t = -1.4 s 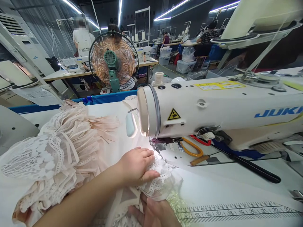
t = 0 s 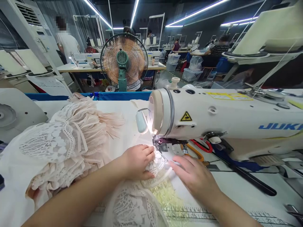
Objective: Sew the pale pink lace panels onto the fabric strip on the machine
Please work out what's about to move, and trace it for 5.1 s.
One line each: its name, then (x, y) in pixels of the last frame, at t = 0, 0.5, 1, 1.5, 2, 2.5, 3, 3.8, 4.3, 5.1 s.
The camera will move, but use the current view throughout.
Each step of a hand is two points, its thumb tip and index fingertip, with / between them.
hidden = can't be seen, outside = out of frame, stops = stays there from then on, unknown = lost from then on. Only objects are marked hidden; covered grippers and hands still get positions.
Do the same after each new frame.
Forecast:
pale pink lace bra panel: (138, 188) (139, 180) (138, 181) (139, 175) (137, 169) (138, 161) (137, 160) (144, 168) (147, 169) (148, 167)
left hand: (153, 178)/(155, 156) (146, 163)/(154, 154) (154, 171)/(150, 169) (153, 159)/(150, 161) (149, 153)/(152, 152) (143, 139)/(145, 140) (146, 147)/(143, 150) (143, 159)/(147, 155) (150, 159)/(152, 156) (153, 156)/(154, 149)
right hand: (182, 167)/(170, 164) (168, 174)/(162, 176) (163, 164)/(157, 168) (164, 167)/(155, 163) (167, 169)/(161, 163) (165, 169)/(159, 165) (160, 196)/(159, 170) (157, 180)/(159, 191) (158, 181)/(157, 190) (161, 171)/(159, 179)

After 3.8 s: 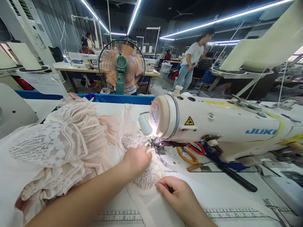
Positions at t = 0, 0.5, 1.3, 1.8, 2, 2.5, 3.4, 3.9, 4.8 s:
pale pink lace bra panel: (144, 172) (147, 172) (149, 170) (147, 163) (146, 157) (144, 149) (144, 146) (143, 143) (142, 140)
left hand: (143, 162)/(146, 159) (150, 162)/(152, 159) (154, 159)/(153, 152) (150, 189)/(145, 152) (147, 176)/(143, 146) (141, 156)/(141, 136) (165, 201)/(160, 168) (156, 186)/(157, 159) (154, 174)/(156, 175)
right hand: (159, 183)/(160, 194) (159, 184)/(159, 193) (162, 174)/(159, 182) (169, 180)/(159, 173) (166, 174)/(158, 166) (157, 169)/(155, 153) (185, 208)/(175, 204) (180, 199)/(171, 196) (169, 184)/(162, 178)

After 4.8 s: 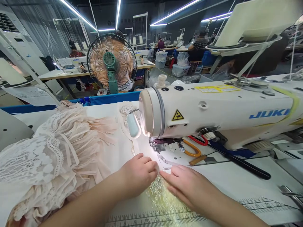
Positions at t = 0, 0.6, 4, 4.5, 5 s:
left hand: (152, 175)/(155, 175) (151, 161)/(151, 161) unknown
right hand: (170, 183)/(162, 177) (160, 172)/(155, 157) unknown

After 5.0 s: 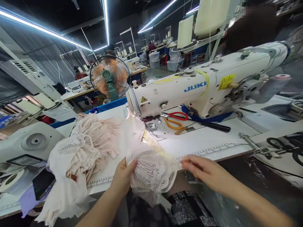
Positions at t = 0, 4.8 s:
pale pink lace bra panel: (148, 167) (145, 159)
left hand: (137, 159)/(139, 154) (154, 143)/(150, 140)
right hand: (179, 167)/(180, 174) (146, 172)/(140, 164)

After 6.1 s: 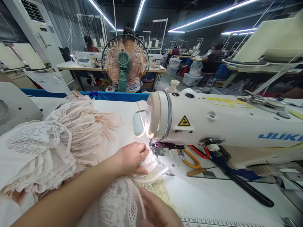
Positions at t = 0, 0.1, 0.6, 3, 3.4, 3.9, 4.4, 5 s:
pale pink lace bra panel: (133, 180) (133, 177) (130, 185) (128, 167) (135, 171) (139, 169) (140, 166) (141, 159)
left hand: (145, 175)/(148, 151) (143, 173)/(149, 154) (143, 181)/(146, 181) (141, 150)/(138, 152) (142, 156)/(139, 158) (144, 155)/(145, 154) unknown
right hand: (143, 209)/(140, 185) (159, 194)/(157, 175) (166, 179)/(159, 179) (137, 209)/(132, 194) (151, 182)/(152, 192) (156, 173)/(151, 174) (156, 168)/(151, 167) (165, 181)/(152, 168)

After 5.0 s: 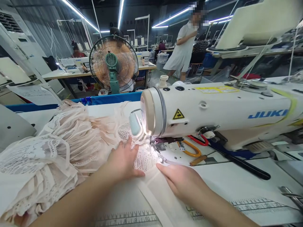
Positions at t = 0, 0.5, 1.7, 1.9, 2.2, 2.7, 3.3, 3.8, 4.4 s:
pale pink lace bra panel: (143, 159) (142, 152) (142, 151) (141, 149) (142, 150) (142, 148) (142, 143) (144, 144) (143, 146)
left hand: (143, 175)/(137, 146) (139, 164)/(136, 138) (155, 177)/(153, 161) (156, 178)/(154, 160) (156, 181)/(149, 164) (155, 181)/(150, 159) (156, 173)/(148, 150) (162, 184)/(155, 155) outside/(170, 192)
right hand: (170, 176)/(156, 166) (168, 170)/(154, 158) (170, 176)/(164, 172) (166, 170)/(155, 156) (167, 169)/(155, 152) (170, 173)/(154, 152) (182, 183)/(169, 182) (190, 197)/(176, 195) (190, 205)/(174, 200)

